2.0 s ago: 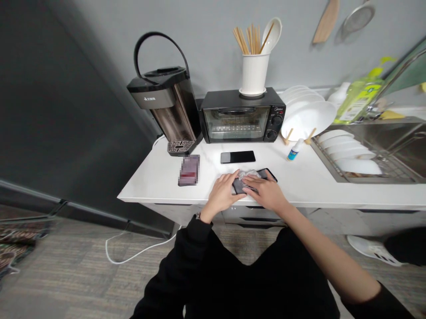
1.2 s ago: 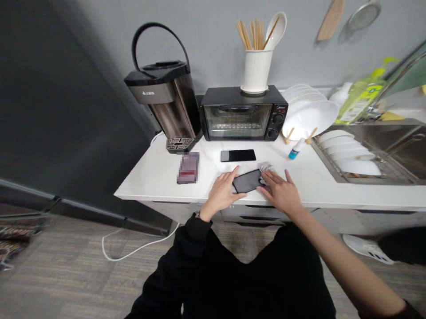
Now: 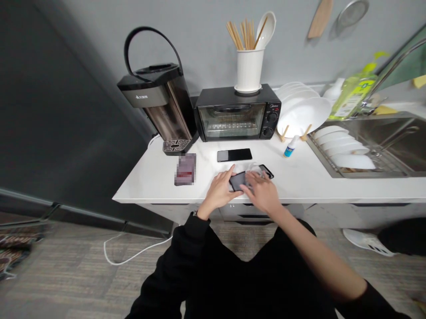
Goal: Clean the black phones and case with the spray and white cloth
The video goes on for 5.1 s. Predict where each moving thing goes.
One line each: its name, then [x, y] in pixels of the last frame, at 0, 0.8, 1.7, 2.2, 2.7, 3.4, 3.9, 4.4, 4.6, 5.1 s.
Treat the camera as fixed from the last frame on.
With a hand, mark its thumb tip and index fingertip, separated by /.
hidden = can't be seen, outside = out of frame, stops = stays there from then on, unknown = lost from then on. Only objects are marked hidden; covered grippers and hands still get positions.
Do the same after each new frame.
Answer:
white cloth: [255, 173] [239, 180] [241, 180] [240, 177] [254, 171] [240, 178] [239, 177] [242, 177] [262, 170] [251, 174]
right hand: [241, 187]/[242, 178] [235, 198]/[235, 186] [237, 197]/[236, 188] [236, 195]/[236, 184] [245, 186]/[245, 178] [240, 193]/[238, 185] [235, 196]/[235, 183] [239, 191]/[238, 181] [248, 184]/[250, 173] [244, 192]/[245, 179]

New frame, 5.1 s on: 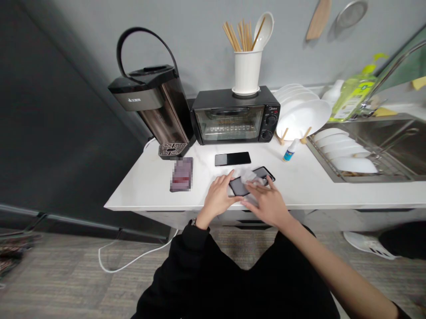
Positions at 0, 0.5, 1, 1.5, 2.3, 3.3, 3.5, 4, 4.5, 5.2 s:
white cloth: [250, 179] [239, 184] [246, 179] [260, 171] [243, 182] [249, 177] [245, 178] [259, 173] [240, 184] [240, 185]
right hand: [243, 198]/[244, 184] [239, 205]/[237, 189] [246, 195]/[242, 186] [253, 185]/[250, 177] [251, 194]/[243, 188] [244, 193]/[243, 181] [244, 191]/[242, 182] [245, 187]/[246, 176] [243, 198]/[240, 185] [249, 196]/[244, 185]

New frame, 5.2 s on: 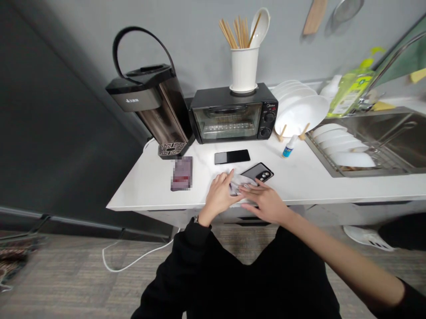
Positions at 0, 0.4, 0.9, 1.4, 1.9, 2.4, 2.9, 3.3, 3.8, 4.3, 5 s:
white cloth: [240, 183] [246, 175] [237, 182] [257, 167] [243, 179] [242, 179] [256, 165] [237, 183] [245, 178] [251, 170] [241, 182]
right hand: [249, 193]/[243, 182] [245, 189]/[243, 180] [238, 189]/[238, 180] [248, 185]/[247, 175] [248, 191]/[244, 182] [247, 188]/[244, 180] [249, 185]/[246, 178] [243, 187]/[239, 181] [247, 184]/[244, 176] [240, 186]/[239, 178] [244, 196]/[243, 182]

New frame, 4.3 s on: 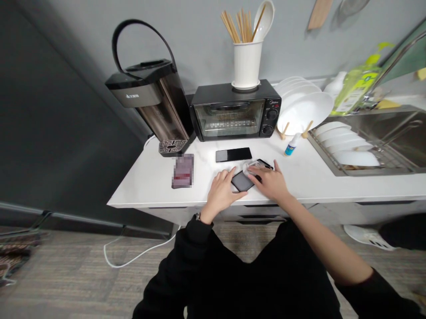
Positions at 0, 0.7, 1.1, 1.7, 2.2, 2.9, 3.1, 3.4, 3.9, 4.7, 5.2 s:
white cloth: [253, 169] [242, 181] [260, 164] [262, 165] [239, 182] [285, 167] [277, 164] [289, 154] [276, 160] [244, 177] [253, 171]
left hand: [246, 193]/[236, 168] [246, 192]/[237, 168] [246, 193]/[237, 168] [246, 193]/[237, 169] [244, 191]/[233, 171] [238, 181]/[238, 172] [241, 182]/[242, 176] [243, 183]/[243, 175] [243, 184]/[247, 179] [238, 185]/[240, 185] [238, 183]/[240, 186]
right hand: [242, 186]/[240, 177] [245, 195]/[244, 181] [248, 185]/[247, 177] [250, 180]/[247, 174] [246, 186]/[241, 187] [293, 164]/[286, 166] [286, 162]/[281, 162] [288, 150]/[289, 157] [280, 157]/[279, 157] [241, 187]/[239, 171] [242, 185]/[247, 167]

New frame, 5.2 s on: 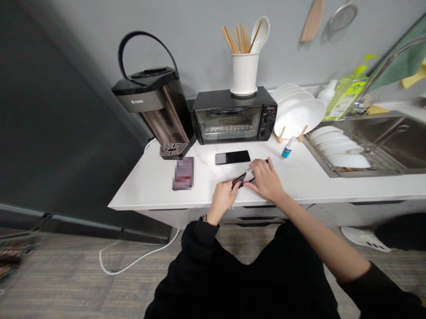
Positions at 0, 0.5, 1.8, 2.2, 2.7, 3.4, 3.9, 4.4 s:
white cloth: [252, 173] [253, 173] [233, 183] [259, 164] [257, 164] [233, 183] stops
right hand: [241, 185]/[245, 169] [240, 185]/[246, 169] [224, 199]/[228, 179] [237, 184]/[246, 167] [235, 186]/[245, 166] [222, 205]/[227, 180] [220, 208]/[225, 181] [221, 204]/[225, 181]

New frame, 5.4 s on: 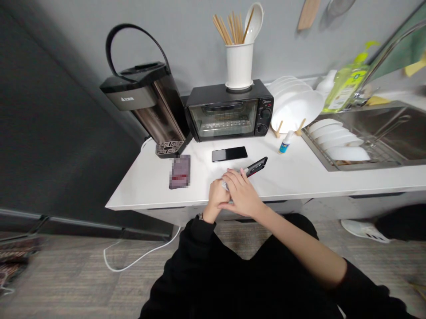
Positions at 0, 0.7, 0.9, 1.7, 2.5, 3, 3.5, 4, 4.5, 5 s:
white cloth: [229, 182] [248, 169] [235, 178] [236, 175] [231, 178] [233, 180] [231, 183] stops
right hand: [217, 203]/[221, 178] [237, 178]/[244, 159] [228, 181]/[228, 168] [238, 162]/[238, 167] [230, 169]/[230, 173] [235, 169]/[234, 174] [230, 174]/[228, 175] [227, 174]/[222, 174] [231, 171]/[228, 173] [226, 173]/[225, 176]

